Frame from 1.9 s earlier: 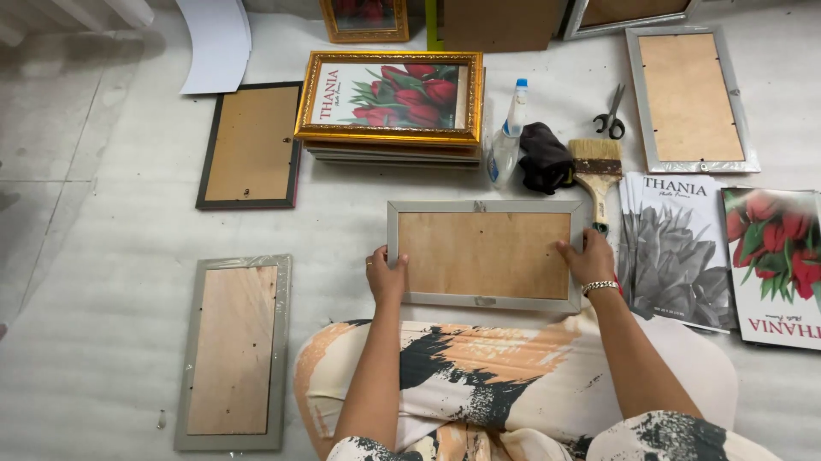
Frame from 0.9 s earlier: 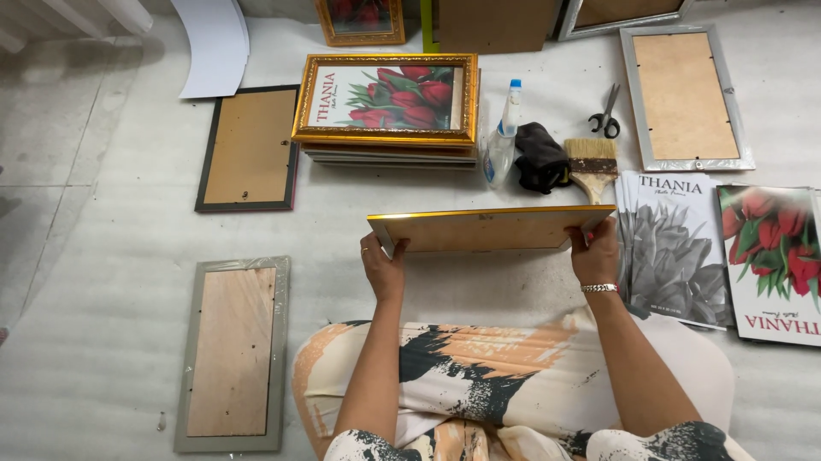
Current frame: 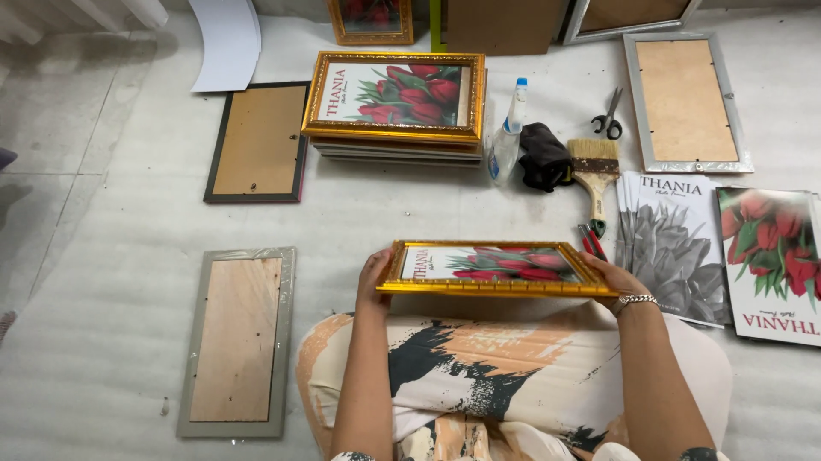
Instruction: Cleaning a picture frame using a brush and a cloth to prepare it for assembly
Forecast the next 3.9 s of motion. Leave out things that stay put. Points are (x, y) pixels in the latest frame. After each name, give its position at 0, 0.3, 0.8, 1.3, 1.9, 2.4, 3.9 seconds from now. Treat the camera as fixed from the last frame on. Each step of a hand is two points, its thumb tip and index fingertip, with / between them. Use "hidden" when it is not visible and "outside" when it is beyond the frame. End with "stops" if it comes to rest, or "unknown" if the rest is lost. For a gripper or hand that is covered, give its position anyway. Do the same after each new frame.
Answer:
gold picture frame with tulip print: (491, 268) (490, 264) (487, 249) (487, 246) (481, 251) stops
wide wooden paintbrush: (595, 177) (595, 177) (595, 177) (595, 177) (595, 177) (595, 177) (627, 171)
left hand: (387, 249)/(390, 250) (397, 249)/(395, 251) (402, 256)/(394, 256) (407, 268)/(395, 253) (409, 274)/(391, 255) (407, 267)/(397, 256) (393, 251)/(359, 248)
right hand: (592, 255)/(586, 259) (586, 252)/(582, 256) (576, 242)/(575, 236) (570, 241)/(572, 231) (557, 256)/(567, 242) (559, 255)/(569, 237) (640, 176)/(670, 160)

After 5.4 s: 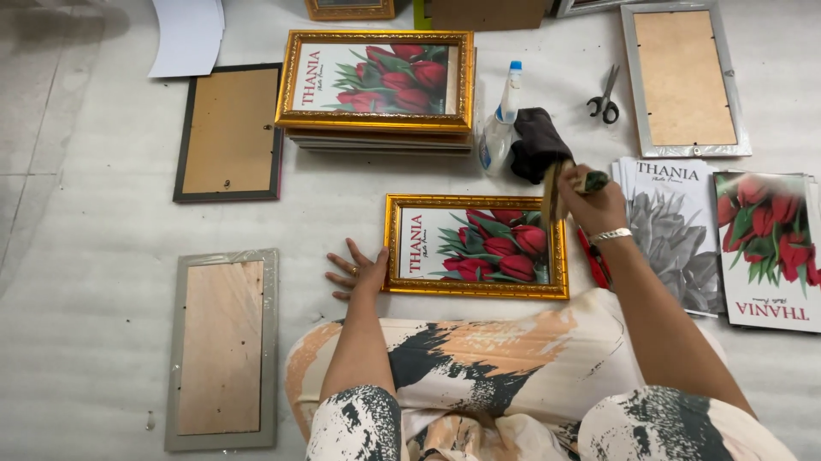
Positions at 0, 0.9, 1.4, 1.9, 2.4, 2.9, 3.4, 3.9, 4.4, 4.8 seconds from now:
wide wooden paintbrush: (567, 188) (528, 251) (422, 233) (438, 189) (415, 180) (506, 212) (493, 218) (405, 209) (562, 211) (394, 206)
right hand: (553, 187)/(562, 184) (520, 266)/(510, 257) (415, 228)/(414, 221) (423, 190)/(428, 181) (415, 193)/(415, 192) (511, 227)/(504, 215) (491, 226)/(485, 209) (406, 222)/(402, 212) (557, 222)/(559, 217) (389, 222)/(386, 209)

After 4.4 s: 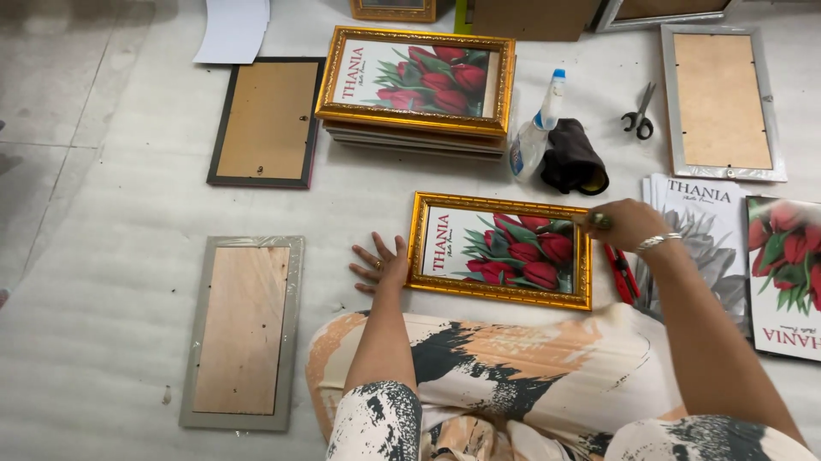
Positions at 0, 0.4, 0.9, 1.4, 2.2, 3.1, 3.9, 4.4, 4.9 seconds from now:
wide wooden paintbrush: (591, 222) (423, 202) (529, 230) (519, 245) (608, 261) (505, 265) (591, 200) (537, 199) (487, 204)
right hand: (587, 232)/(589, 227) (417, 218)/(415, 205) (528, 231)/(531, 226) (503, 260)/(509, 244) (591, 271)/(593, 264) (504, 267)/(502, 259) (590, 220)/(589, 208) (532, 215)/(531, 205) (490, 216)/(482, 210)

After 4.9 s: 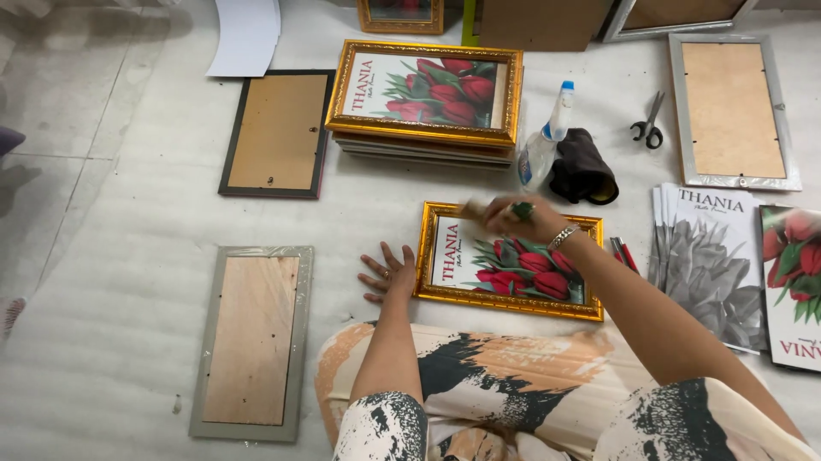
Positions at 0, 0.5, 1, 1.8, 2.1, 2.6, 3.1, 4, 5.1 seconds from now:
wide wooden paintbrush: (493, 213) (459, 253) (454, 257) (442, 215) (518, 233) (580, 288) (588, 249) (445, 256) (509, 213)
right hand: (495, 225)/(488, 219) (458, 256)/(452, 250) (445, 244)/(443, 241) (447, 225)/(439, 219) (527, 245)/(519, 238) (561, 272)/(582, 273) (577, 250)/(592, 247) (437, 255)/(435, 245) (506, 204)/(510, 199)

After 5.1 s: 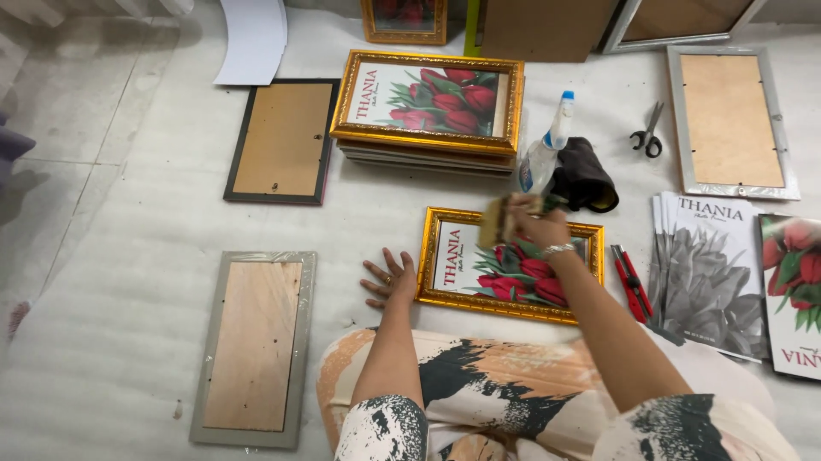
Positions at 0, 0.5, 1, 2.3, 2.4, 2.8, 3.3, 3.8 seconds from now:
wide wooden paintbrush: (513, 218) (561, 243) (461, 256) (601, 271) (636, 254) (613, 250) (637, 236) (668, 196)
right hand: (510, 209)/(513, 204) (556, 250)/(572, 235) (458, 257)/(459, 251) (608, 258)/(601, 250) (610, 262)/(612, 257) (603, 249)/(603, 239) (610, 241)/(610, 237) (642, 215)/(641, 205)

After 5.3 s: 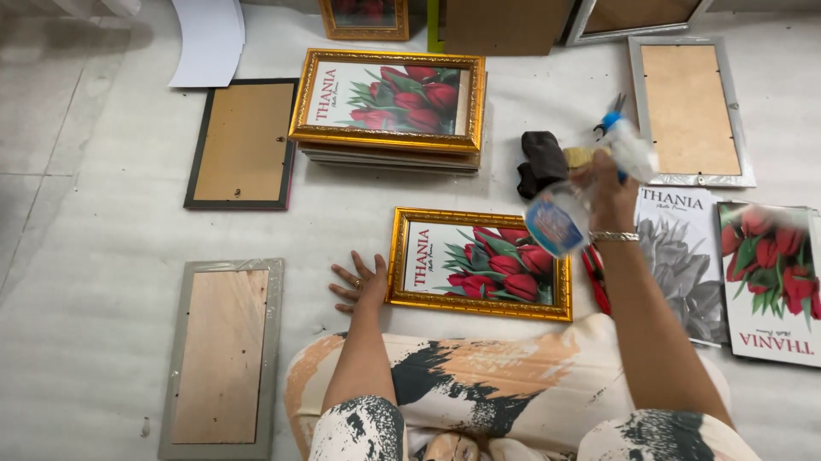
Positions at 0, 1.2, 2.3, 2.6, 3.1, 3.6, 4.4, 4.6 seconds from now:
clear spray bottle with blue nozzle: (584, 192) (550, 267) (488, 120) stops
black cloth: (541, 163) (541, 163) (540, 158) (550, 175) (537, 211) (495, 201) (512, 248) (472, 269)
left hand: (376, 254)/(350, 255) (378, 253)/(351, 254) (380, 252)/(351, 255) (378, 251)/(349, 254) (420, 227)/(398, 216) (504, 183)/(497, 172) (379, 252)/(374, 251) (374, 261)/(353, 255)
right hand: (594, 155)/(587, 155) (514, 246)/(527, 225) (529, 184)/(547, 152) (567, 177)/(569, 158) (558, 220)/(564, 200) (520, 206)/(513, 185) (499, 248)/(492, 227) (468, 271)/(452, 250)

